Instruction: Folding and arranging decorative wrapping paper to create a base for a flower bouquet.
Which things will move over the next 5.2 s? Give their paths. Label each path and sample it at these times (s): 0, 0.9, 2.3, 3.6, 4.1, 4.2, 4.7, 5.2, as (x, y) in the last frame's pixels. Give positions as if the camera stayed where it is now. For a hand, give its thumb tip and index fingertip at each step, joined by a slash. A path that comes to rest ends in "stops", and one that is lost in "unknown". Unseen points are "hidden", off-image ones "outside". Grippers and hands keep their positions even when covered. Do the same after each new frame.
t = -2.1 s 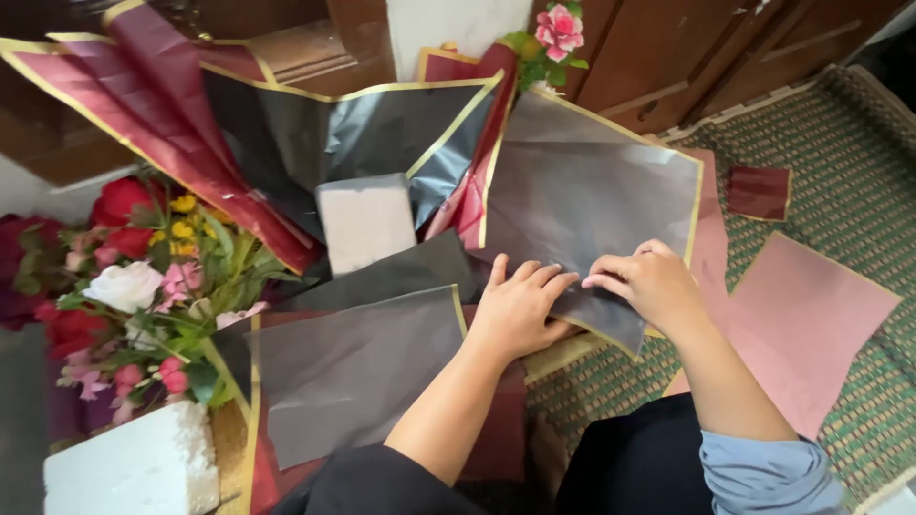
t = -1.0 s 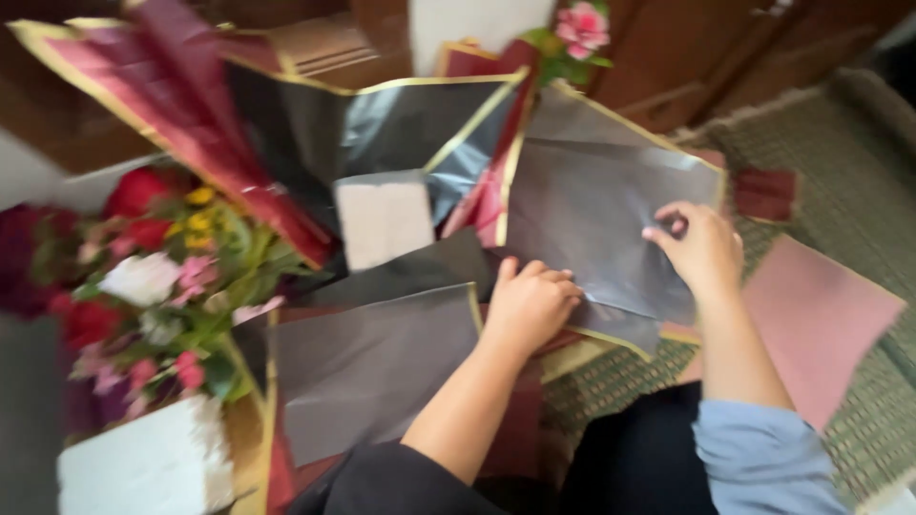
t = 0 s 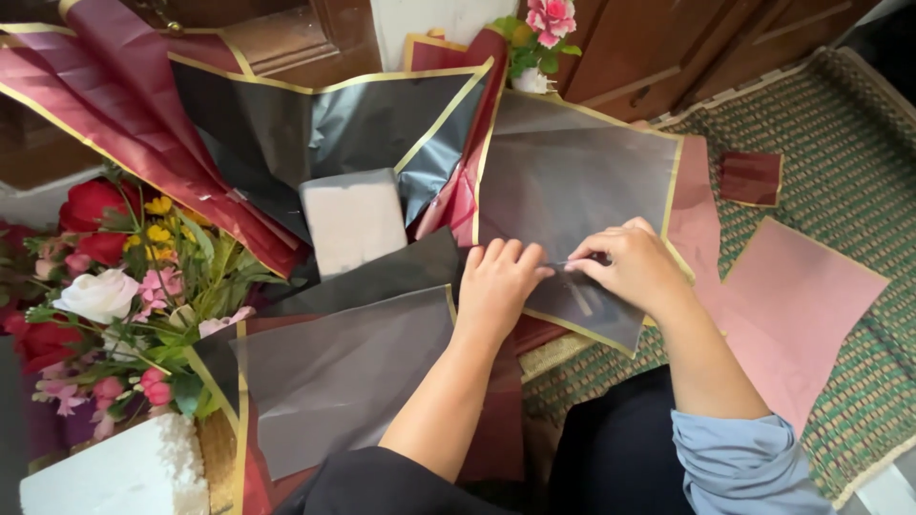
large translucent gold-edged wrapping sheet: (575, 193) (591, 170) (464, 310) (363, 288) (358, 225) (353, 219) (354, 255) (362, 357)
left hand: (549, 272)/(531, 264) (540, 247)/(542, 250) (155, 212)/(163, 213) (187, 235)/(185, 227) (165, 156)/(156, 157) (170, 155)/(160, 155) (167, 198)/(161, 190) (303, 225)/(297, 219)
right hand: (577, 266)/(577, 259) (646, 221)/(652, 224) (716, 327)/(776, 332) (447, 170)/(460, 168) (456, 99)/(469, 110) (453, 97)/(467, 108) (442, 139)/(459, 143) (328, 222)/(333, 173)

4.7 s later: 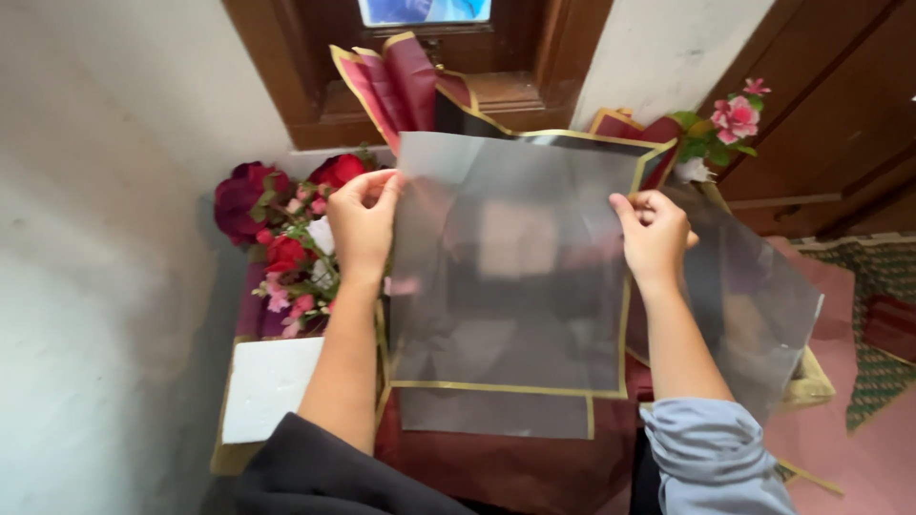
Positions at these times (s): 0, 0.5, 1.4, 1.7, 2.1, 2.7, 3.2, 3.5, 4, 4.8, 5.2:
large translucent gold-edged wrapping sheet: (511, 265) (522, 339) (545, 307) (561, 285) (550, 302) (552, 330) (530, 325) (514, 324) (505, 322) (508, 341) (508, 345)
left hand: (403, 180)/(400, 173) (509, 223)/(508, 217) (508, 214)/(499, 216) (467, 193)/(461, 197) (471, 211)/(469, 215) (517, 238)/(502, 244) (447, 225)/(445, 223) (417, 230)/(417, 227) (450, 231)/(453, 204) (526, 241)/(511, 247) (535, 247)/(519, 251)
right hand: (612, 194)/(624, 201) (536, 224)/(552, 190) (633, 182)/(640, 197) (686, 179)/(685, 187) (623, 201)/(621, 181) (527, 242)/(531, 243) (585, 215)/(590, 221) (607, 212)/(615, 221) (617, 213)/(627, 219) (543, 246)/(549, 244) (543, 253)/(547, 254)

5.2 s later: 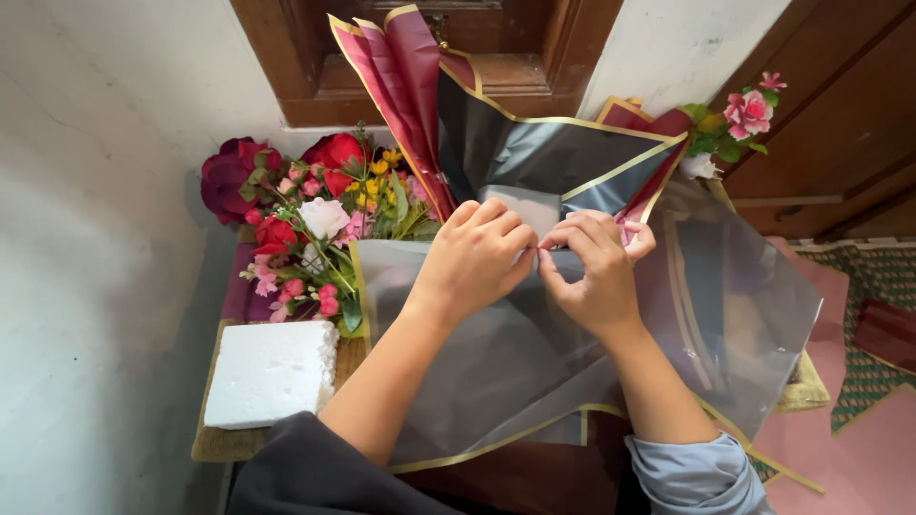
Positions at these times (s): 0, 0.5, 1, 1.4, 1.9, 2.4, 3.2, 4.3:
large translucent gold-edged wrapping sheet: (501, 346) (493, 347) (492, 338) (516, 320) (528, 316) (527, 281) (531, 260) (742, 308)
left hand: (533, 245)/(516, 249) (510, 242)/(501, 244) (483, 229)/(482, 229) (455, 216)/(459, 213) (458, 214)/(457, 208) (434, 201)/(423, 188) (443, 174)/(439, 181) (642, 276)/(669, 231)
right hand: (541, 251)/(545, 253) (559, 245)/(564, 246) (597, 230)/(600, 235) (636, 220)/(640, 221) (648, 215)/(659, 202) (620, 230)/(613, 224) (641, 233)/(643, 225) (807, 305)/(822, 299)

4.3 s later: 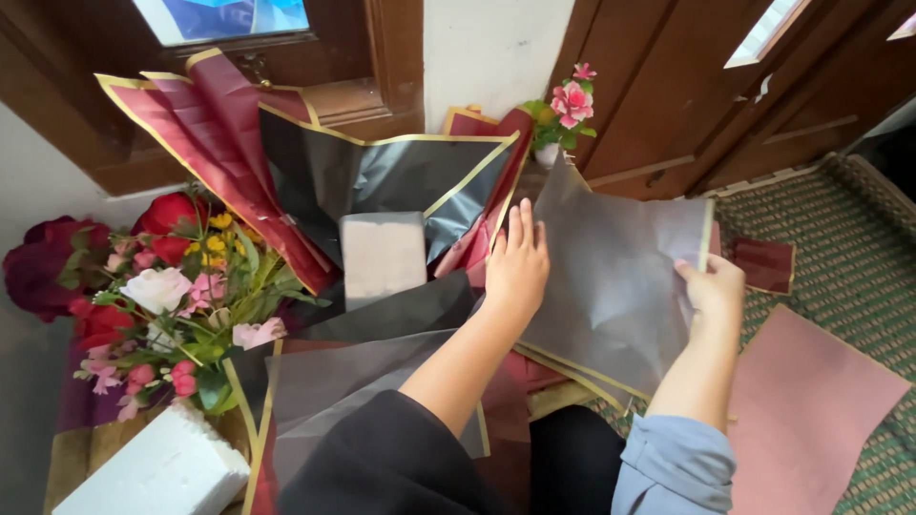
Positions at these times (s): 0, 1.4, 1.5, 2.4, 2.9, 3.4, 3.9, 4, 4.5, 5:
large translucent gold-edged wrapping sheet: (615, 279) (635, 281) stops
small translucent gold-edged wrapping sheet: (365, 401) (365, 430) (367, 430) (385, 417) (370, 381) (386, 375) (360, 349) (365, 346) (384, 379) (350, 417)
left hand: (528, 269)/(541, 222) (327, 367)/(326, 349) (337, 371)/(335, 347) (361, 364)/(347, 350) (333, 339)/(324, 338) (327, 342)/(315, 345) (294, 333)/(291, 344) (292, 333)/(292, 341) (343, 334)/(331, 314) (365, 308)/(365, 305)
right hand: (674, 261)/(686, 253) (417, 364)/(413, 337) (416, 367)/(411, 336) (433, 348)/(432, 339) (462, 290)/(466, 283) (483, 267)/(484, 265) (457, 289)/(460, 277) (459, 288)/(464, 277) (460, 288)/(463, 288) (428, 327)/(430, 319)

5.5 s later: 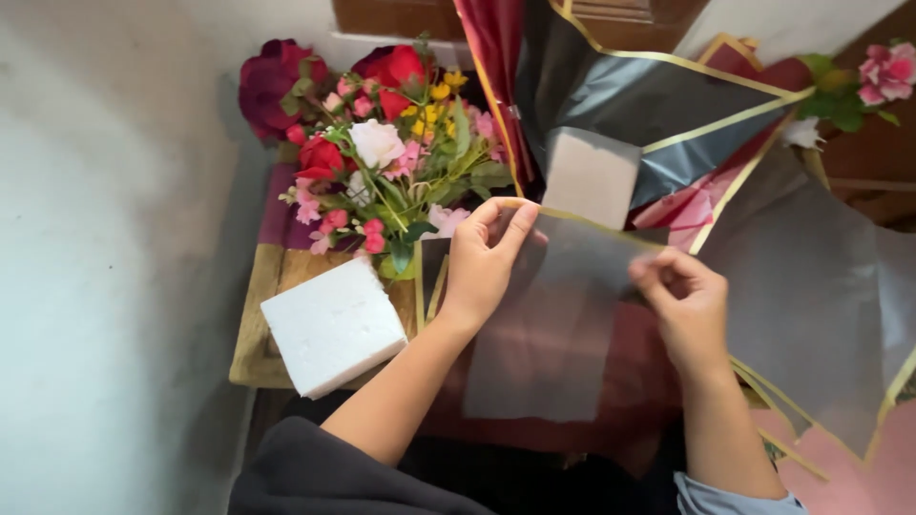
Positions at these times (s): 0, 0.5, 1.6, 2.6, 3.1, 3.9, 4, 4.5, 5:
small translucent gold-edged wrapping sheet: (551, 315) (584, 295) (646, 255) (662, 269) (884, 283) (834, 299) (824, 299) (828, 291) (828, 291)
maroon gold-edged wrapping sheet: (558, 422) (558, 422) (558, 422) (558, 422) (558, 422) (558, 422) (558, 422) (558, 422) (549, 384)
left hand: (532, 208)/(538, 210) (543, 229)/(543, 234) (552, 248)/(557, 252) (553, 254)/(524, 285) (697, 245)/(671, 241) (707, 292)/(722, 289) (700, 295)/(719, 292) (673, 280)/(684, 285) (526, 338)/(539, 297)
right hand: (626, 266)/(632, 273) (643, 254)/(643, 265) (651, 253)/(644, 257) (680, 248)/(653, 259) (828, 251)/(804, 251) (785, 309)/(829, 294) (782, 309)/(824, 295) (776, 271)/(794, 250) (567, 341)/(575, 301)

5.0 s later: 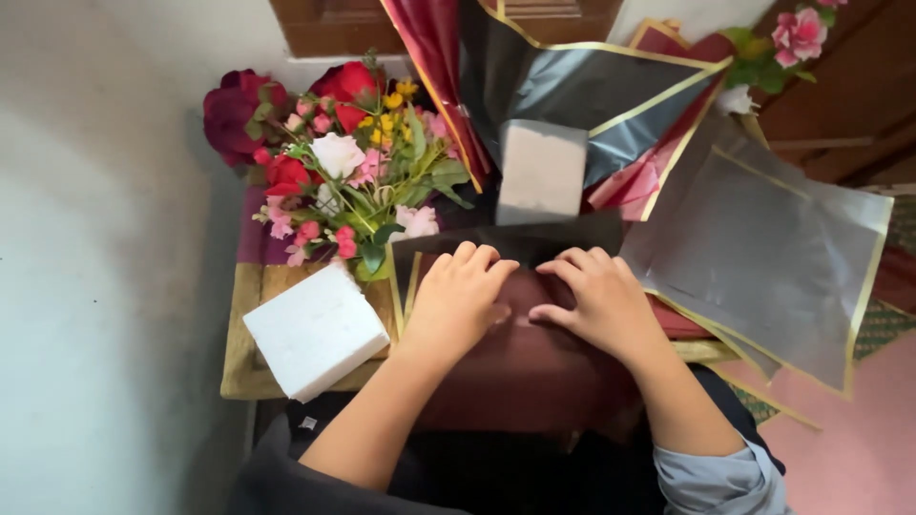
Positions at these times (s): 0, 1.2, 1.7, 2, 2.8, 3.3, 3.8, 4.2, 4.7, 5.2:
maroon gold-edged wrapping sheet: (518, 343) (517, 307) (528, 274) (538, 293) (538, 269) (544, 250) (556, 244) (548, 245) (553, 245) (776, 254)
left hand: (501, 312)/(507, 271) (463, 234)/(446, 232) (450, 217)/(447, 219) (510, 248)/(509, 250) (470, 214)/(464, 211) (438, 198)/(432, 192) (459, 212)/(450, 200) (450, 205)/(440, 204) (441, 196)/(436, 204) (636, 267)/(626, 263)
right hand: (539, 310)/(542, 271) (586, 245)/(606, 243) (633, 218)/(646, 213) (563, 252)/(575, 228) (615, 224)/(626, 230) (669, 200)/(686, 215) (690, 198)/(704, 203) (656, 219)/(684, 191) (674, 210)/(703, 190) (868, 161)/(896, 138)

